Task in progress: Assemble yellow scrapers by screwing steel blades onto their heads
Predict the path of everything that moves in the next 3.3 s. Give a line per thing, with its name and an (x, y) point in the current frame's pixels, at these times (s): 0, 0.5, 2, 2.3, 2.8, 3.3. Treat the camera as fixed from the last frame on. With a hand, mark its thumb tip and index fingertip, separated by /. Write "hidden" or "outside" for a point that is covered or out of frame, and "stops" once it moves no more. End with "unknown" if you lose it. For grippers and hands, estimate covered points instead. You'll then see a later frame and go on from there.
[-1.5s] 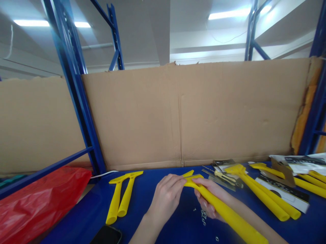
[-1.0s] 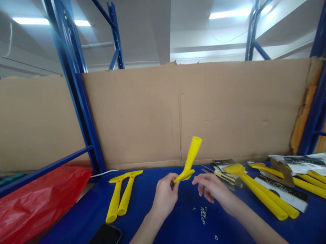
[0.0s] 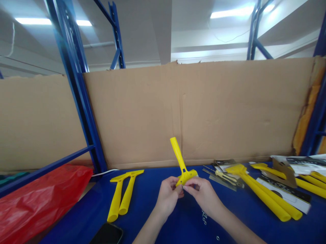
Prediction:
yellow scraper with steel blade: (181, 161) (187, 163) (175, 164) stops
yellow and black screwdriver: (225, 176) (225, 176) (224, 175) (220, 176) (207, 189) (206, 189)
left hand: (188, 184)/(183, 183) (189, 186)/(186, 187) (177, 184)/(177, 181) (177, 184)/(176, 180) (179, 184)/(178, 182) (181, 184)/(179, 182)
right hand: (184, 186)/(183, 190) (185, 184)/(183, 188) (229, 179)/(224, 176) (225, 178)/(219, 174) (212, 191)/(204, 187) (211, 193)/(202, 188)

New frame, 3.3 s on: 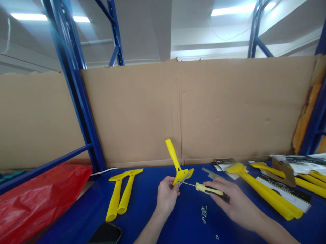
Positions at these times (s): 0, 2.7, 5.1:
right hand: (210, 192)/(202, 187) (210, 182)/(211, 171) (211, 183)/(209, 169)

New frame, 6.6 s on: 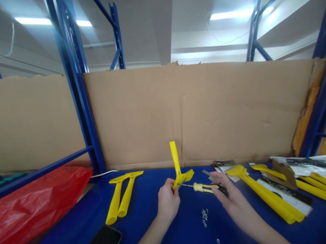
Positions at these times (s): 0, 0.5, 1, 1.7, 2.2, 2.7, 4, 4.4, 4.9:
yellow scraper with steel blade: (177, 165) (178, 164) (176, 164) (177, 164) (175, 163) hidden (209, 192) stops
yellow and black screwdriver: (203, 188) (203, 188) (202, 190) (202, 190) (202, 193) (207, 182) (216, 183) stops
right hand: (212, 184)/(209, 175) (213, 184)/(209, 180) (211, 189)/(208, 182) (211, 192)/(207, 181) (210, 185)/(206, 192) (212, 187)/(207, 181) (203, 192)/(203, 193) stops

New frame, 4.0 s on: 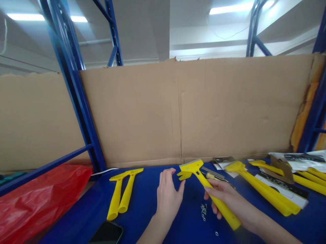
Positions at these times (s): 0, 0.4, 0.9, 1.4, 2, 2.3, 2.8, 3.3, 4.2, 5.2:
yellow scraper with steel blade: (208, 188) (208, 188) (208, 189) (208, 189) (198, 193) (198, 197) stops
small steel nut: hidden (203, 212) (203, 213) (194, 189) (185, 175) hidden hidden hidden hidden hidden
left hand: (180, 179)/(178, 171) (203, 214)/(206, 214) (204, 214)/(206, 215) (193, 188)/(196, 191) (184, 175)/(185, 176) (187, 178)/(182, 172) (188, 182)/(181, 175) (189, 182)/(182, 176) (187, 182)/(183, 179) (186, 183)/(183, 181)
right hand: (203, 187)/(202, 188) (202, 185)/(204, 189) (201, 188)/(202, 188) (201, 190)/(199, 188) (199, 202)/(191, 193) (199, 205)/(194, 204) (200, 207)/(192, 199) (201, 208)/(193, 201) (203, 209)/(192, 196) (205, 209)/(195, 202)

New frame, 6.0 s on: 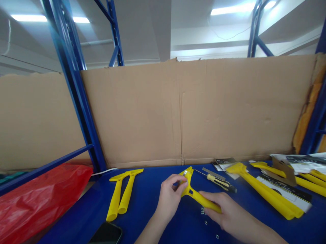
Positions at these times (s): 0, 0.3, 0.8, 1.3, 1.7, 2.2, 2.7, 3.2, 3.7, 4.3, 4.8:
yellow scraper with steel blade: (201, 199) (200, 200) (210, 203) (180, 166) (175, 165) (186, 170) (188, 171) (186, 169) (177, 167) (168, 165) (167, 165)
yellow and black screwdriver: (216, 180) (216, 180) (216, 180) (216, 180) (216, 180) (216, 180) (216, 180) (216, 180) (214, 179) (209, 177) (206, 180)
small steel screw: hidden hidden hidden (206, 207) (206, 207) (200, 190) (197, 189) (196, 189) (191, 181) (182, 174) (181, 174)
left hand: (187, 182)/(188, 182) (186, 181)/(184, 178) (182, 194)/(193, 177) (188, 181)/(189, 178) (191, 183)/(187, 179) (195, 190)/(195, 188) (197, 193)/(197, 191) (198, 192)/(197, 190) (192, 185)/(191, 181) (180, 178)/(180, 176) (181, 178)/(180, 176)
right hand: (203, 208)/(193, 199) (203, 209)/(196, 206) (202, 204)/(199, 203) (207, 194)/(200, 189) (210, 207)/(205, 210) (201, 188)/(201, 194) (201, 186)/(199, 193) (198, 184)/(206, 190) (212, 176)/(213, 178) (216, 180)/(208, 176) (213, 183)/(206, 179)

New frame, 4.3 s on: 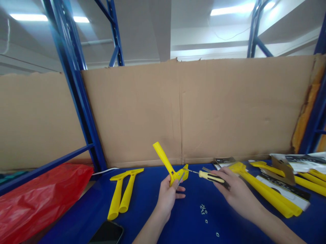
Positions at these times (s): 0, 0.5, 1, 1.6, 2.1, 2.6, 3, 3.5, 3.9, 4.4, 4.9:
yellow and black screwdriver: (208, 176) (205, 179) (205, 180) stops
right hand: (215, 179)/(208, 175) (213, 182)/(206, 178) (214, 183)/(205, 176) (213, 182)/(208, 175) (215, 179)/(213, 171) (215, 179)/(214, 169) (215, 180)/(213, 168) (215, 179)/(212, 169) (216, 177)/(213, 168) (215, 177)/(212, 169) (214, 181)/(211, 166)

